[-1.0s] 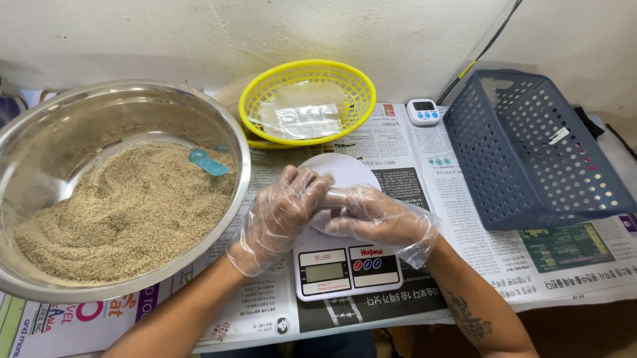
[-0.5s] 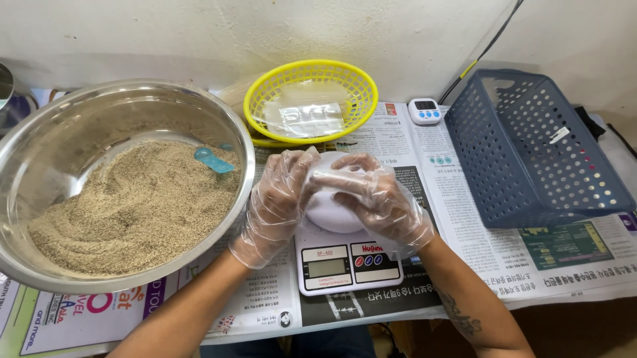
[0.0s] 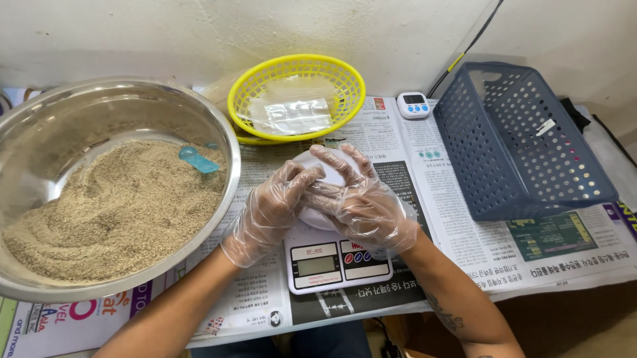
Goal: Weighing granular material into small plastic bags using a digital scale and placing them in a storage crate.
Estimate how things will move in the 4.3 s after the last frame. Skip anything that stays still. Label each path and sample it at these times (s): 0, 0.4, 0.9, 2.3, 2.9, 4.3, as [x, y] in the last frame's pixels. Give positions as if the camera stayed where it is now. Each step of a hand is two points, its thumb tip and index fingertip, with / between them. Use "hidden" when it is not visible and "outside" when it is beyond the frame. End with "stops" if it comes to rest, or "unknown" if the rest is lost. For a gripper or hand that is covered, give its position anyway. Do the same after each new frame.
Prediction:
small clear plastic bag: [318, 194] [313, 188] [312, 208] [312, 194] [314, 185] [310, 188]
left hand: [312, 185]/[321, 173] [306, 170]/[309, 157] [310, 174]/[302, 188] [324, 195]/[325, 172] [303, 171]/[297, 174] [319, 166]/[311, 167]
right hand: [315, 214]/[292, 193] [314, 211]/[295, 188] [294, 225]/[295, 198] [314, 210]/[283, 188] [323, 195]/[299, 192] [307, 205]/[297, 193]

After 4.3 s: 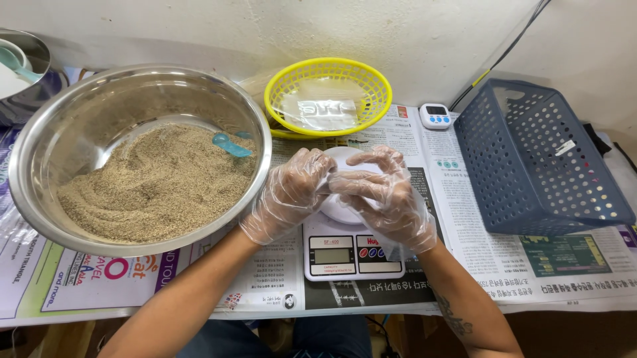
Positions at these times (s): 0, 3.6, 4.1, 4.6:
small clear plastic bag: [340, 183] [15, 68] [70, 87] [96, 91]
blue plastic measuring scoop: [231, 146] [122, 144] [101, 164] [175, 128]
left hand: [349, 165]/[341, 164] [29, 62]/[22, 81] [93, 94]/[72, 101] [105, 101]/[87, 108]
right hand: [338, 197]/[329, 186] [152, 127]/[157, 145] [132, 139]/[117, 155] [206, 102]/[205, 102]

